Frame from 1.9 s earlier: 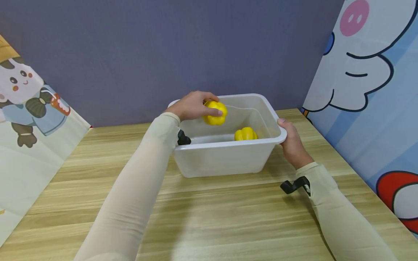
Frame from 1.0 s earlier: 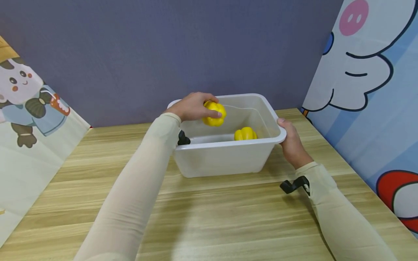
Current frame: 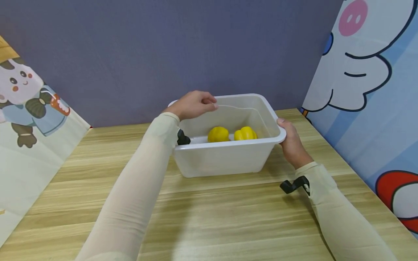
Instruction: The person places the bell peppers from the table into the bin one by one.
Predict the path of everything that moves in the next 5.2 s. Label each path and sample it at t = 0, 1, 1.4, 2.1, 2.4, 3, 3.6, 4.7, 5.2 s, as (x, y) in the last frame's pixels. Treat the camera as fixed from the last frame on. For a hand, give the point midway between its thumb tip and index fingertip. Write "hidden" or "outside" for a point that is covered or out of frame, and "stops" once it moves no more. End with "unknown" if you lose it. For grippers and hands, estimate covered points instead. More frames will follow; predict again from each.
left hand: (219, 104) (219, 105) (218, 102) (217, 94) (215, 91) (209, 95) (197, 98) (184, 99) (177, 98)

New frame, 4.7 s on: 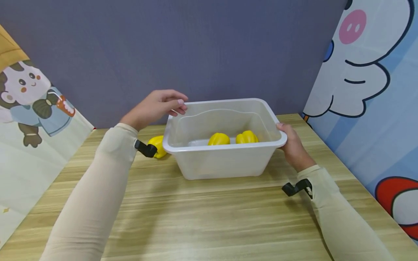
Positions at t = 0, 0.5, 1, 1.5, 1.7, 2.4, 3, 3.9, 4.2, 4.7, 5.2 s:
left hand: (186, 102) (179, 100) (169, 100) (163, 101) (163, 103) (159, 113) (158, 120) (158, 128) (158, 131) (157, 133) (149, 130)

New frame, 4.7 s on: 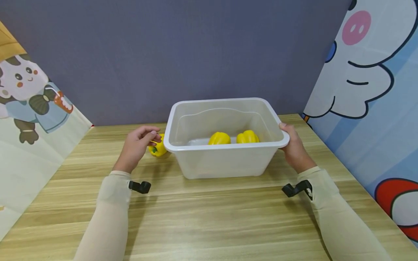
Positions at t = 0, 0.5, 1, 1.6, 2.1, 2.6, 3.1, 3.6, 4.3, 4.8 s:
left hand: (158, 131) (150, 128) (149, 130) (152, 132) (155, 136) (156, 136) (158, 138) (158, 139) (159, 141) (160, 143)

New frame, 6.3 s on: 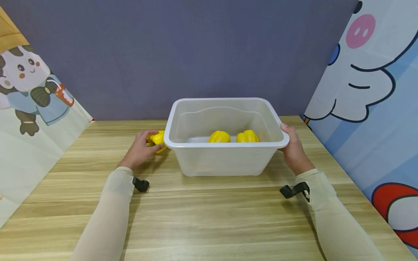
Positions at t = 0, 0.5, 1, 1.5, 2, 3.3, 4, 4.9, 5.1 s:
yellow bell pepper: (158, 141) (158, 141) (158, 142) (158, 142) (158, 140) (157, 134) (156, 131) stops
left hand: (161, 139) (161, 140) (161, 140) (161, 139) (159, 137) (155, 130) (151, 127) stops

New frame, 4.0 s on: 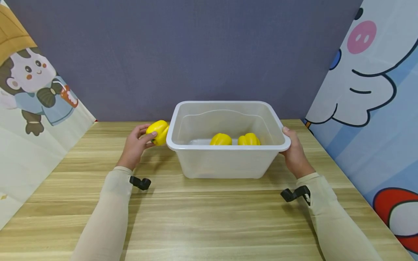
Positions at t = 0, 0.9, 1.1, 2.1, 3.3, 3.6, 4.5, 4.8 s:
yellow bell pepper: (159, 133) (158, 132) (158, 132) (157, 127) (156, 123) (157, 122) (156, 120) (156, 116)
left hand: (154, 128) (152, 129) (152, 128) (149, 123) (147, 119) (148, 119) (147, 115) (147, 111)

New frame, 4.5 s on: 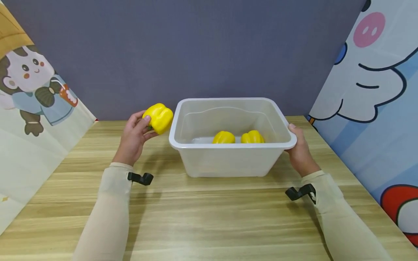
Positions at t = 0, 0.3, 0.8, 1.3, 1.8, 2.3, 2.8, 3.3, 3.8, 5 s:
yellow bell pepper: (158, 118) (158, 114) (162, 109) (164, 107) (168, 105) (172, 104) (175, 103) (181, 102) (180, 102) (191, 96)
left hand: (149, 114) (149, 110) (153, 104) (155, 101) (160, 99) (165, 96) (169, 95) (174, 92) (176, 93) (191, 87)

